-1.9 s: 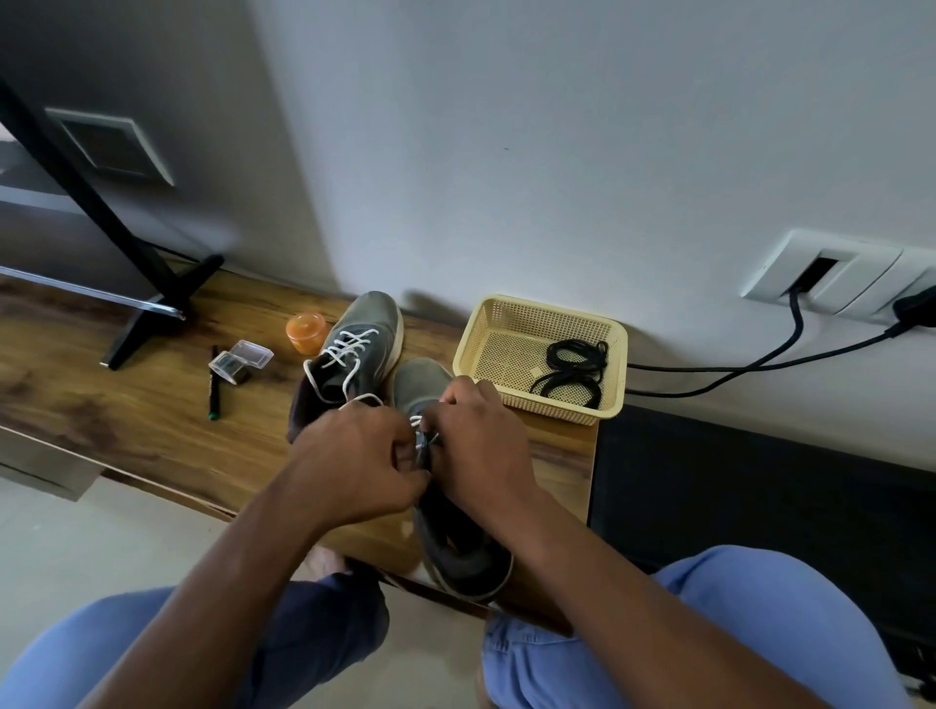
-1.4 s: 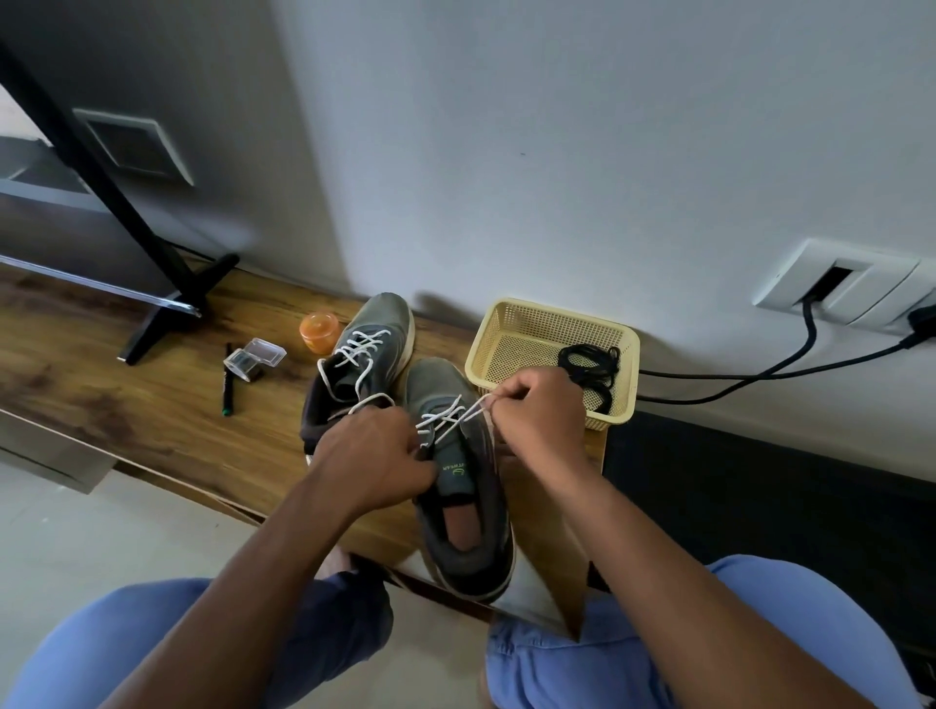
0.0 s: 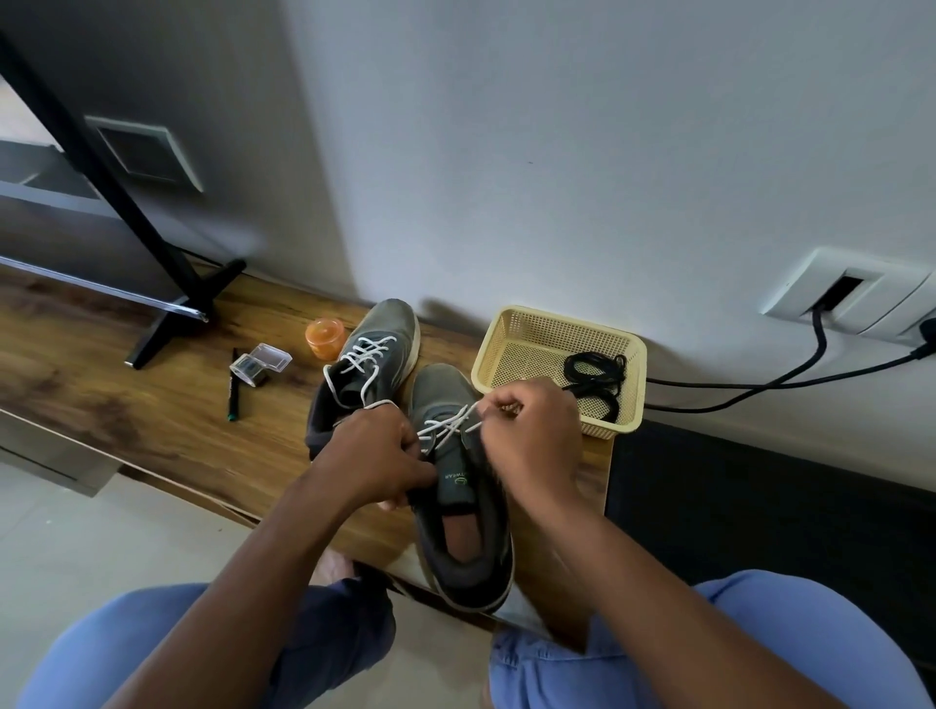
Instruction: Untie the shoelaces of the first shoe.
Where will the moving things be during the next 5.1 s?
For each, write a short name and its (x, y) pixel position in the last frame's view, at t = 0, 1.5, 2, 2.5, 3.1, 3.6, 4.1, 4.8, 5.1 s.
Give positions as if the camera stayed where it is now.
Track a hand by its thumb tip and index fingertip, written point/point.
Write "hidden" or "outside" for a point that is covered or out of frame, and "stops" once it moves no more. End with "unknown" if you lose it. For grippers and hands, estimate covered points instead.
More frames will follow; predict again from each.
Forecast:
white shoelace: (452, 424) (456, 422) (481, 434) (465, 418) (463, 432) (447, 426) (442, 422) (435, 425) (471, 431)
left hand: (422, 466)/(399, 477) (437, 455)/(419, 453) (452, 428)/(466, 413) (450, 424)/(444, 430) (454, 432)/(459, 418) (422, 400)/(430, 387) (410, 394)/(405, 389) (387, 387)/(394, 387) (460, 439)/(461, 420)
right hand: (484, 404)/(481, 410) (486, 397)/(493, 415) (489, 435)/(518, 445) (450, 471)/(469, 437) (476, 448)/(482, 454) (474, 450)/(483, 457) (478, 451)/(485, 459) (477, 448)/(484, 452) (475, 445)/(477, 450)

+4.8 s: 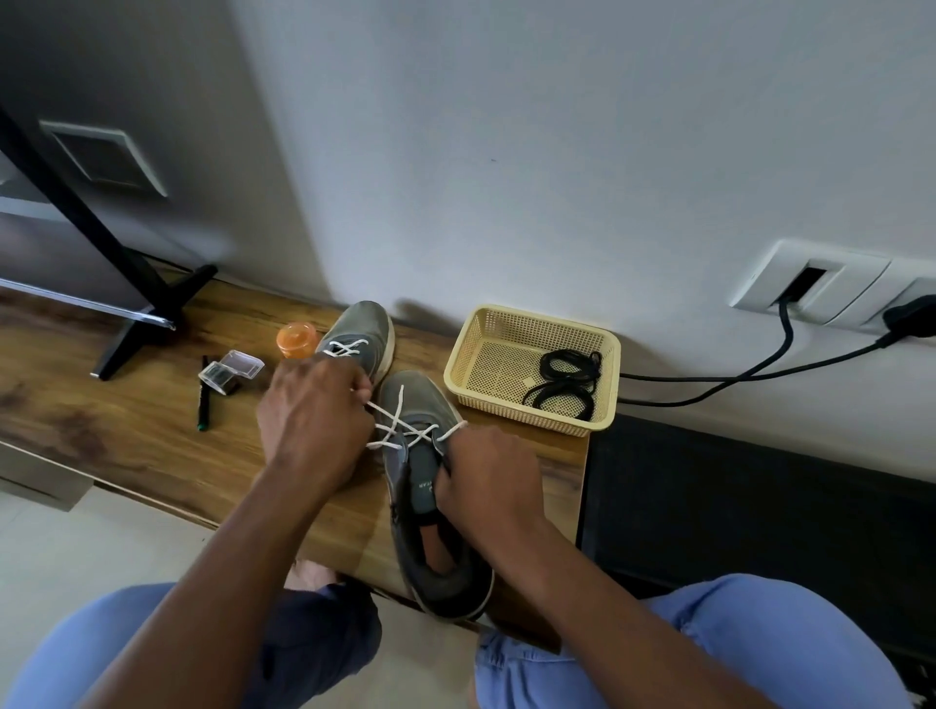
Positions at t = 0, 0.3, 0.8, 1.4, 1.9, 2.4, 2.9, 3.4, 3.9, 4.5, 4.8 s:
grey sneaker: (430, 497) (430, 499) (427, 498) (424, 499) (415, 507) stops
white shoelace: (405, 428) (442, 433) (403, 428) (407, 427) (395, 423) (393, 430) (395, 427) (399, 428) (407, 429) (400, 426) (397, 431)
left hand: (354, 392)/(362, 391) (429, 442)/(431, 422) (356, 399)/(366, 388) (383, 422)/(386, 422) (396, 474)/(383, 473) (385, 459)/(370, 451) (396, 453)/(374, 452) (391, 454)/(371, 450) (395, 461)/(362, 461) (388, 459)/(361, 458) (389, 456)/(364, 460)
right hand: (447, 451)/(454, 455) (444, 448)/(447, 453) (445, 455)/(453, 463) (447, 451)/(456, 457) (408, 454)/(409, 438) (432, 436)/(424, 442) (408, 447)/(415, 441) (419, 436)/(407, 406) (464, 395)/(455, 394) (454, 405)/(443, 410) (412, 437)/(421, 426)

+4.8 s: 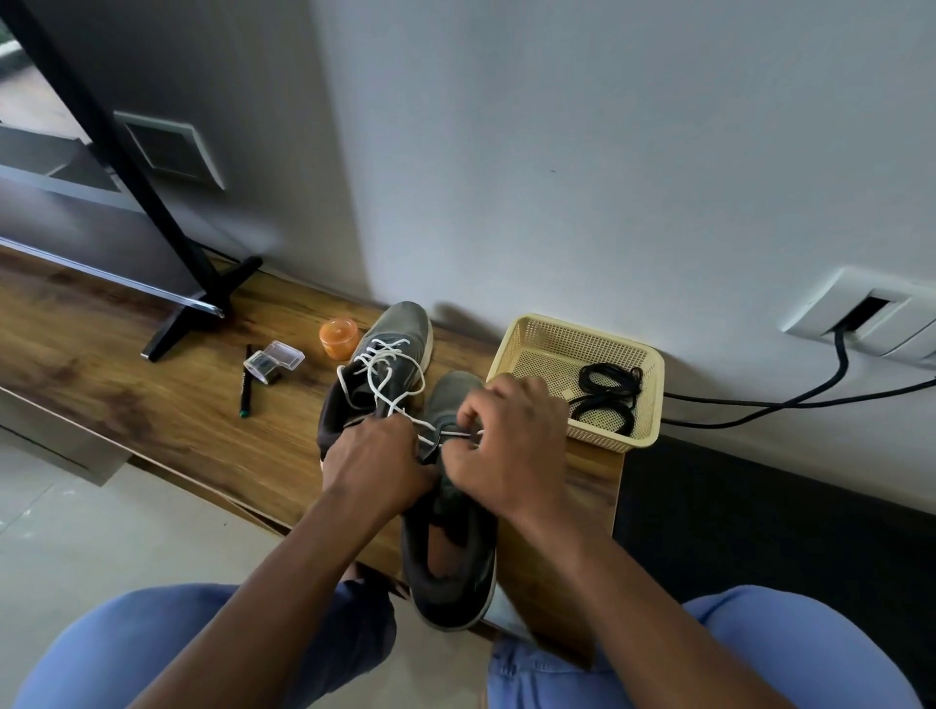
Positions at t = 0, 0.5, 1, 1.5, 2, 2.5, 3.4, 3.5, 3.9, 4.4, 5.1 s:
white shoelace: (442, 433) (443, 431) (441, 436) (432, 436) (453, 434) (479, 441) (489, 436) (488, 437) (474, 438) (475, 435) (467, 459)
left hand: (429, 456)/(406, 458) (426, 455)/(405, 453) (440, 450)/(410, 453) (423, 452)/(412, 449) (430, 451)/(413, 445) (454, 436)/(458, 426) (452, 464)/(461, 450) (448, 459)/(459, 453) (459, 454)/(449, 453) (466, 455)/(473, 448) (471, 432)/(458, 432)
right hand: (458, 439)/(464, 429) (475, 427)/(465, 434) (440, 444)/(447, 428) (449, 441)/(455, 443) (487, 425)/(504, 447) (454, 476)/(472, 438) (473, 492)/(463, 480) (472, 489)/(463, 479) (468, 481)/(466, 478) (476, 482)/(468, 471) (469, 463)/(472, 462)

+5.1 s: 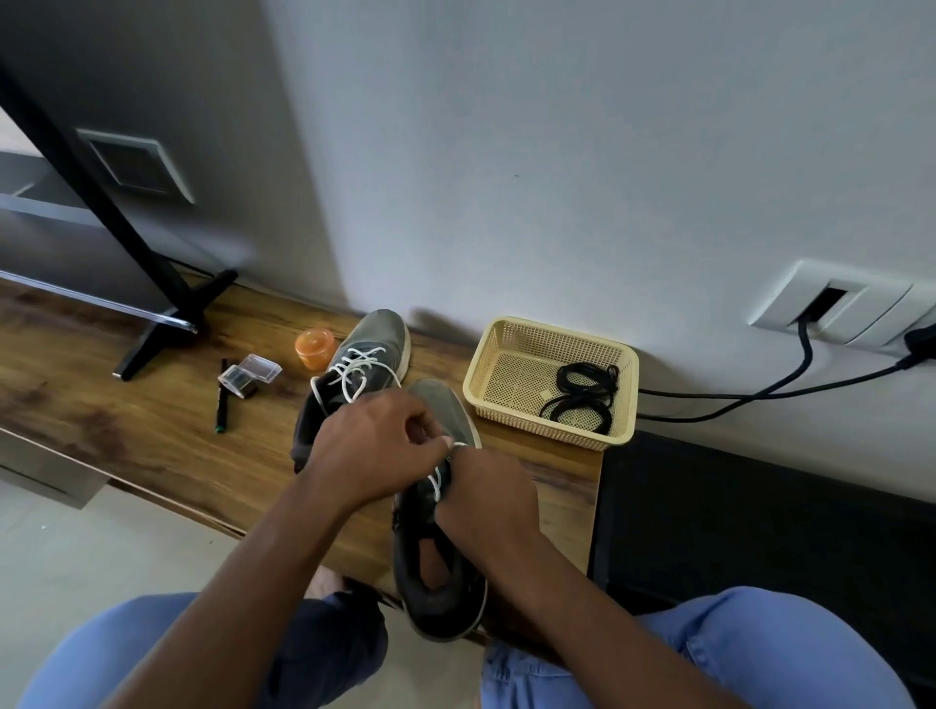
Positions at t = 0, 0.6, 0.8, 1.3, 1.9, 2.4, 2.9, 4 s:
white shoelace: (442, 465) (448, 452) (448, 451) (449, 456) (448, 456) (446, 455) (457, 433) (448, 455)
left hand: (445, 438)/(432, 438) (435, 441)/(438, 439) (426, 443)/(422, 451) (451, 438)/(426, 446) (437, 446)/(441, 439) (431, 436)/(422, 449) (435, 433)/(434, 442) (439, 442)/(440, 455)
right hand: (446, 469)/(449, 467) (444, 475)/(449, 466) (447, 476)/(448, 467) (444, 471)/(446, 465) (444, 463)/(450, 467) (447, 461)/(450, 468) (442, 453)/(445, 459) (449, 449)/(448, 451)

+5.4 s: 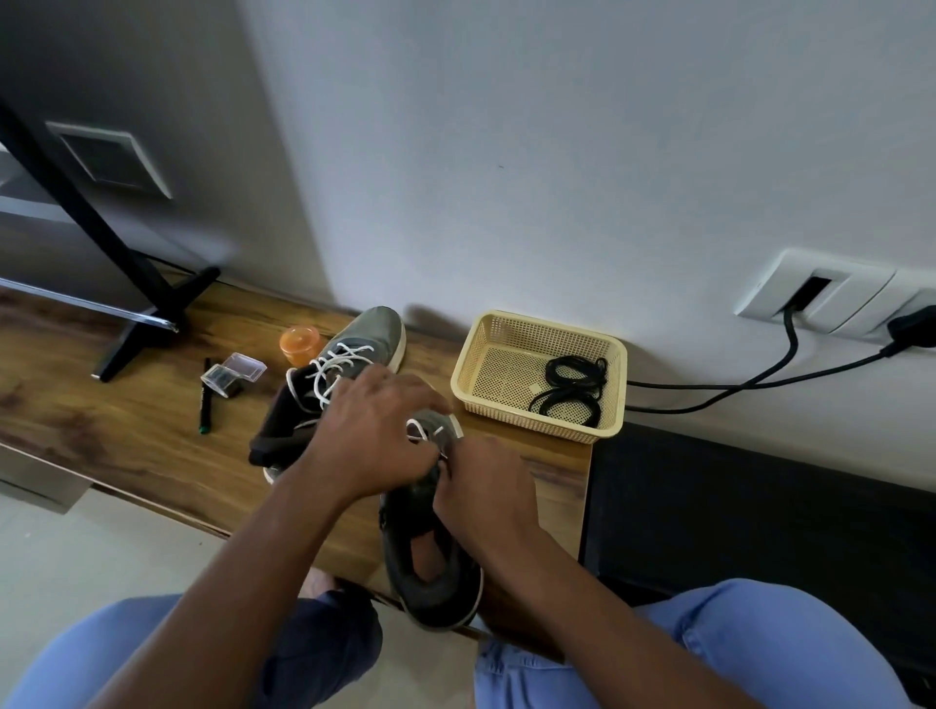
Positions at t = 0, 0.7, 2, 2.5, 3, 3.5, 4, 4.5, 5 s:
white shoelace: (423, 431) (424, 435) (406, 440) (414, 453) (398, 454) (397, 455) (399, 467) (426, 437) (398, 454)
left hand: (433, 445)/(453, 416) (420, 438)/(411, 427) (429, 426)/(426, 424) (390, 431)/(394, 427) (405, 433)/(371, 439) (400, 432)/(367, 440) (382, 440)/(364, 453) (381, 431)/(367, 431) (388, 436)/(375, 443)
right hand: (448, 457)/(445, 452) (441, 456)/(443, 462) (395, 445)/(413, 436) (427, 416)/(430, 428) (413, 441)/(426, 434) (410, 442)/(422, 441) (396, 447)/(412, 454) (467, 396)/(473, 414) (404, 436)/(418, 433)

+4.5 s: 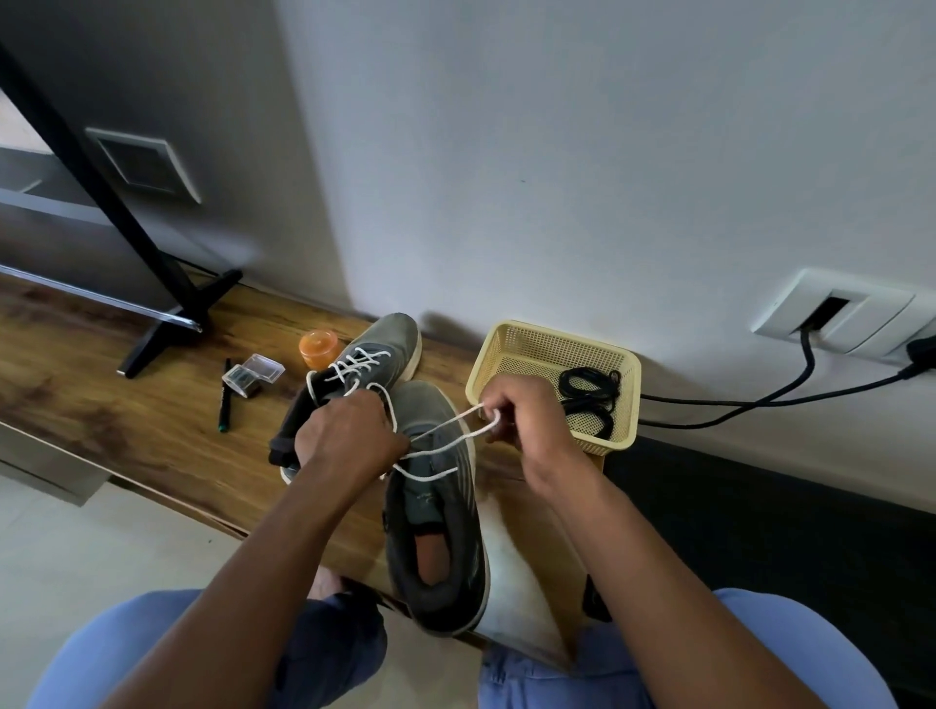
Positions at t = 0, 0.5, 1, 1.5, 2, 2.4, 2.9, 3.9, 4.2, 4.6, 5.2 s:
white shoelace: (443, 443) (413, 459) (432, 456) (412, 456) (420, 441) (459, 436) (455, 474) (539, 498) (505, 506) (510, 519) (504, 532)
left hand: (397, 436)/(383, 435) (403, 441)/(390, 447) (402, 428)/(388, 437) (404, 432)/(391, 434) (396, 429)/(386, 428) (395, 430)/(384, 428) (401, 442)/(389, 440) (418, 453)/(407, 444) (412, 451)/(393, 439) (427, 433)/(417, 421) (433, 428)/(421, 421)
right hand: (484, 404)/(489, 422) (420, 441)/(433, 439) (478, 378)/(475, 392) (429, 452)/(435, 445) (439, 426)/(446, 432) (500, 391)/(501, 410) (467, 454)/(489, 467) (441, 448)/(436, 455) (459, 422)/(457, 433) (518, 512)/(513, 484) (518, 515)/(490, 481)

